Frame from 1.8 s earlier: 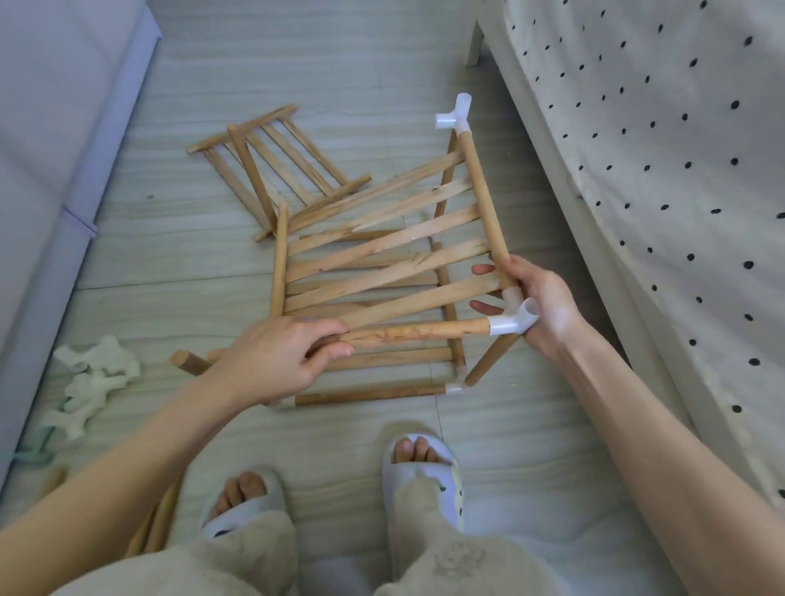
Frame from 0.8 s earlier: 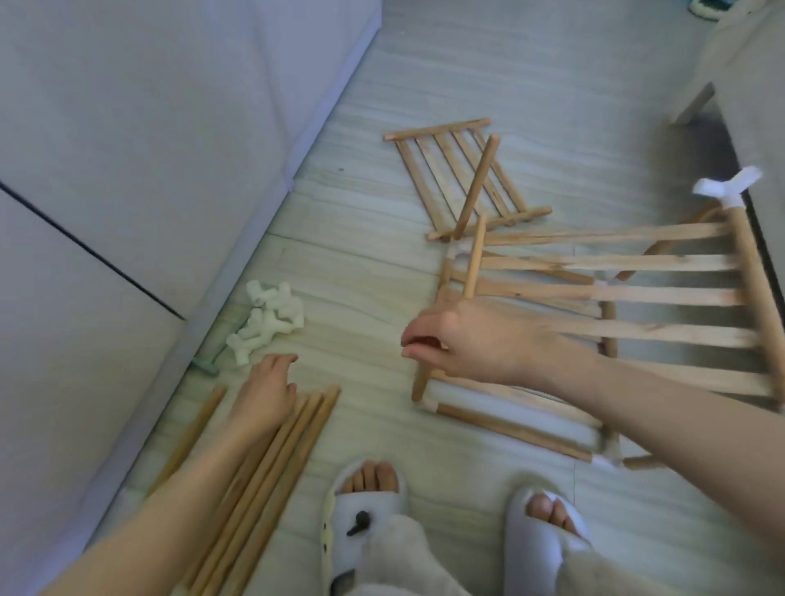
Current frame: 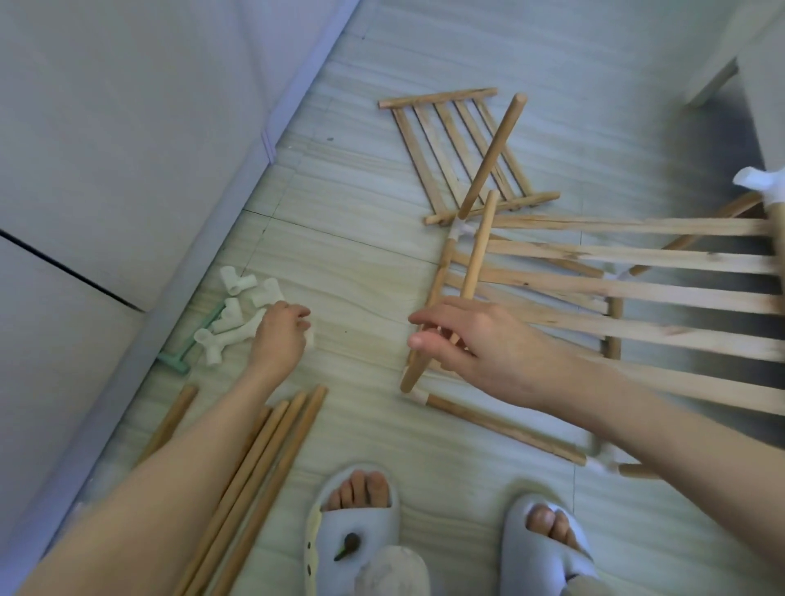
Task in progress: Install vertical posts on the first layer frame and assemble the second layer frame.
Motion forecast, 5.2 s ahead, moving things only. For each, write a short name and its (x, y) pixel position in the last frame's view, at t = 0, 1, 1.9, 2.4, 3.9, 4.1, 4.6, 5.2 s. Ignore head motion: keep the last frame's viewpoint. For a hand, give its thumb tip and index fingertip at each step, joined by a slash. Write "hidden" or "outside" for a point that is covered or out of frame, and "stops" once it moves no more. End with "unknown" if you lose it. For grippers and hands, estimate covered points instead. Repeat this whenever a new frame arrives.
wooden slatted rack frame: (607, 307) (773, 397) (656, 338) (667, 345) (664, 343) (665, 341) (669, 345) (658, 341)
white plastic corner connector: (302, 334) (499, 353) (434, 333) (436, 337) (455, 348) (451, 340) (454, 347) (453, 347)
left hand: (298, 317)/(301, 307) (493, 378)/(505, 343) (423, 329)/(434, 305) (430, 335)/(438, 325) (448, 350)/(448, 322) (443, 339)/(447, 311) (447, 348)/(460, 330) (453, 347)/(459, 333)
right hand: (404, 330)/(401, 318) (542, 328)/(527, 308) (487, 382)/(491, 369) (507, 376)/(524, 386) (512, 375)/(513, 374) (510, 369)/(508, 368) (505, 371)/(517, 385) (499, 371)/(505, 382)

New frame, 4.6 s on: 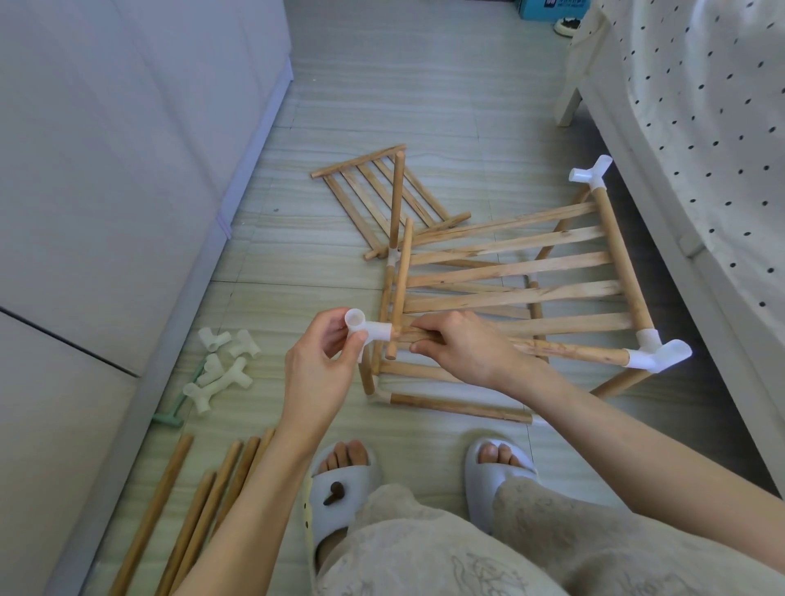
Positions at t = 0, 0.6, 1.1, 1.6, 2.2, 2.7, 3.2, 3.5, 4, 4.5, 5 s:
wooden slatted rack frame: (508, 295) (504, 294) (503, 292) (501, 287) (498, 277) (499, 276) (495, 279) (496, 280) (495, 273) (493, 271) (497, 258)
white plastic corner connector: (365, 329) (367, 330) (364, 336) (370, 354) (376, 355) (382, 355) (380, 348) (380, 348) (401, 367) (527, 387) (587, 371)
left hand: (361, 331)/(362, 315) (366, 330)/(365, 318) (367, 288)/(381, 316) (348, 318)/(369, 326) (385, 324)/(400, 347) (384, 345)/(388, 342) (350, 330)/(362, 340) (345, 325)/(358, 329) (385, 348)/(396, 360) (442, 374)/(456, 376) (451, 352)/(476, 330)
right hand: (409, 340)/(417, 347) (407, 342)/(413, 349) (383, 331)/(414, 348) (374, 348)/(404, 355) (436, 348)/(464, 355) (411, 352)/(433, 355) (387, 348)/(409, 352) (389, 350)/(408, 355) (412, 345)/(440, 371) (554, 313)/(563, 309) (595, 283)/(634, 246)

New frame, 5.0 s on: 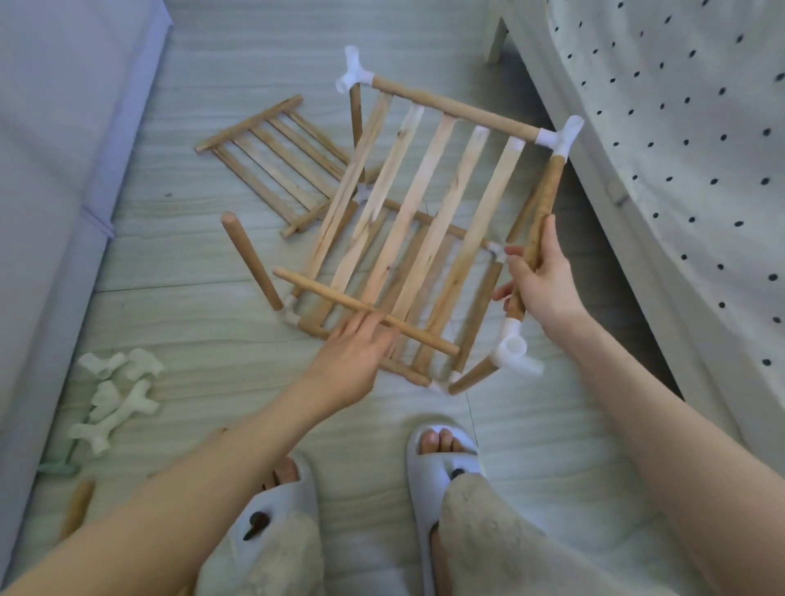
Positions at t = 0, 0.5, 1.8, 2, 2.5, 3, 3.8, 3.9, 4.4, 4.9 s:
wooden slatted rack frame: (411, 234) (409, 221) (431, 223) (421, 223) (371, 205) (353, 206) (357, 209) stops
white plastic corner connector: (513, 351) (552, 336) (553, 339) (515, 345) (393, 321) (351, 319) (356, 326) (357, 324) (346, 322) (337, 326)
left hand: (370, 348)/(397, 318) (407, 322)/(437, 310) (567, 309)/(565, 332) (557, 320)/(525, 342) (407, 328)/(404, 337) (362, 312)/(361, 321) (370, 314)/(345, 324) (370, 307)/(347, 324) (345, 294)/(323, 332) (342, 295)/(316, 331)
right hand: (514, 254)/(554, 206) (529, 240)/(559, 198) (533, 236)/(520, 264) (514, 238)/(511, 259) (459, 220)/(442, 238) (437, 223)/(404, 249) (375, 336)/(357, 330) (349, 357)/(343, 340) (339, 340)/(342, 318) (333, 344)/(333, 322)

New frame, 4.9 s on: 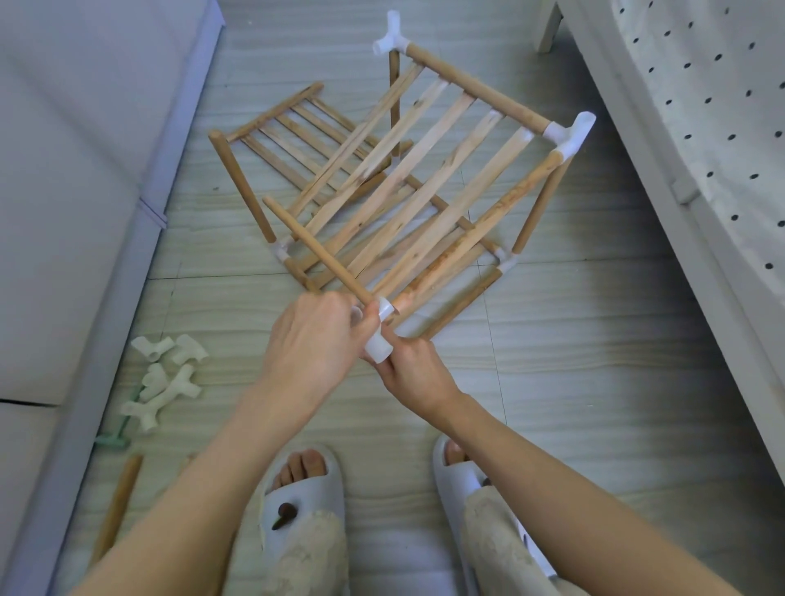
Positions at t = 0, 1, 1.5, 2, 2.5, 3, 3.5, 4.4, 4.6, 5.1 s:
wooden slatted rack frame: (402, 203) (407, 201) (394, 200) (387, 198) (391, 197) (393, 196) (397, 193) (390, 193) stops
white plastic corner connector: (374, 326) (302, 233) (318, 314) (342, 305) (356, 306) (355, 308) (365, 312) (386, 324) (390, 329) (382, 321)
left hand: (380, 294)/(353, 330) (325, 196)/(339, 237) (317, 291)/(325, 298) (320, 261)/(346, 283) (350, 296)/(335, 301) (360, 309)/(329, 313) (383, 317)/(340, 309) (377, 299)/(372, 297) (376, 308)/(372, 308) (366, 287)/(378, 318)
right hand: (368, 342)/(369, 320) (359, 345)/(374, 343) (371, 344)/(375, 337) (355, 304)/(351, 282) (409, 271)/(420, 299) (418, 266)/(393, 289) (420, 262)/(402, 284) (442, 230)/(451, 259) (434, 245)/(447, 267) (477, 214)/(440, 249)

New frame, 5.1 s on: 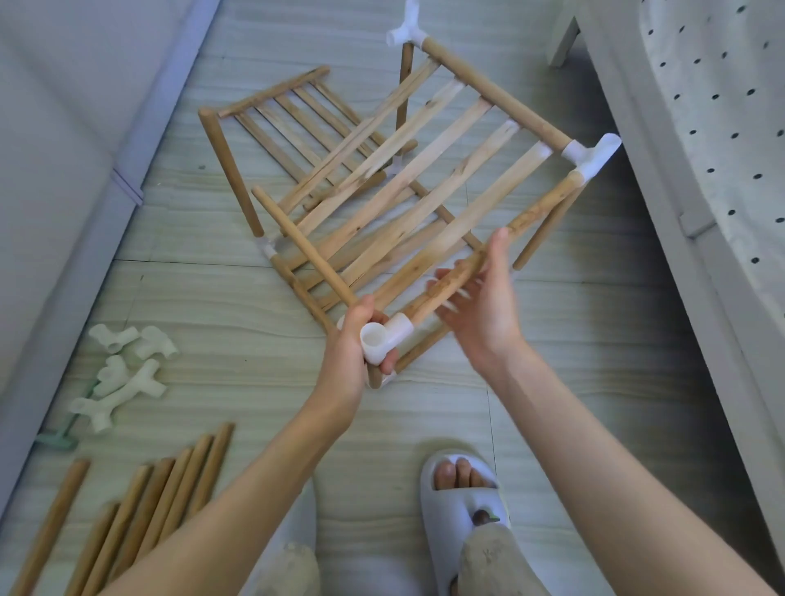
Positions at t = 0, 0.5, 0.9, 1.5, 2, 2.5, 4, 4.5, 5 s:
wooden slatted rack frame: (405, 197) (402, 195) (395, 204) (391, 203) (405, 206) (427, 203) (444, 196) (417, 199) (411, 199)
white plastic corner connector: (381, 337) (363, 329) (363, 354) (370, 350) (442, 355) (546, 340) (546, 334) stops
left hand: (366, 297)/(378, 334) (364, 294)/(377, 312) (345, 314)/(370, 316) (364, 299)/(376, 325) (397, 301)/(418, 341) (438, 336)/(457, 312) (527, 339)/(485, 286) (533, 343)/(494, 299) (537, 340)/(505, 300)
right hand: (495, 230)/(451, 263) (635, 137)/(588, 138) (619, 164)/(571, 169) (555, 168)/(577, 160) (514, 235)/(502, 243) (561, 211)/(548, 220) (578, 306)/(550, 286) (572, 294)/(568, 267) (573, 298)/(566, 266)

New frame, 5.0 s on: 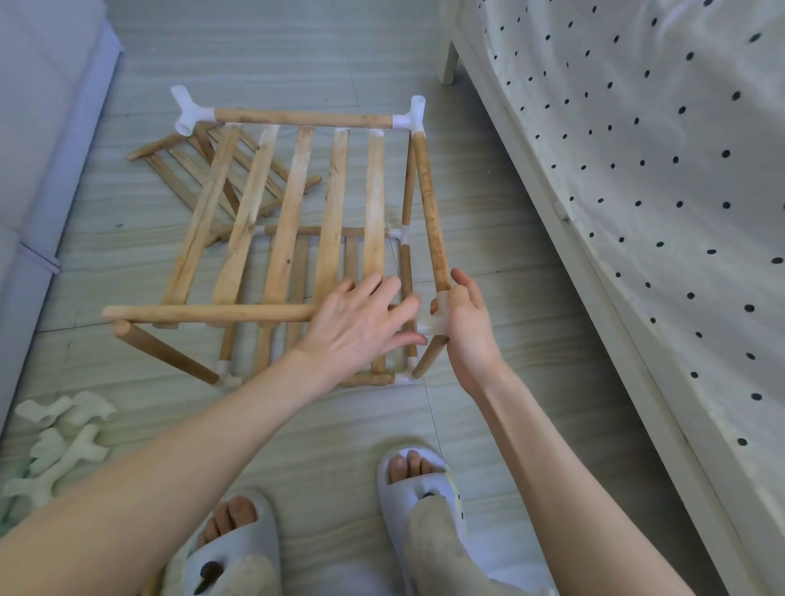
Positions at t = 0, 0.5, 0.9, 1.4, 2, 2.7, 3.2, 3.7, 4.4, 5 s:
wooden slatted rack frame: (292, 234) (290, 240) (288, 240) (278, 248) (288, 246) (299, 243) (308, 251) (313, 254) (331, 259) (337, 273)
white plastic corner connector: (437, 322) (431, 322) (427, 322) (432, 321) (430, 325) (464, 279) (503, 232) (493, 205) (458, 155) (447, 154)
left hand: (422, 333)/(395, 304) (418, 330)/(389, 321) (408, 335)/(389, 325) (363, 337)/(336, 324) (359, 339)/(343, 337) (347, 338)/(359, 300) (318, 360)/(325, 350) (122, 217)/(85, 191) (139, 303)/(165, 298) (181, 283)/(216, 318)
right hand: (452, 291)/(448, 265) (451, 293)/(452, 264) (449, 293)/(450, 263) (426, 276)/(414, 287) (413, 254)/(418, 278) (427, 221)/(442, 236) (432, 242)/(436, 229) (438, 267)/(482, 232) (460, 245)/(465, 224) (495, 300)/(453, 321)

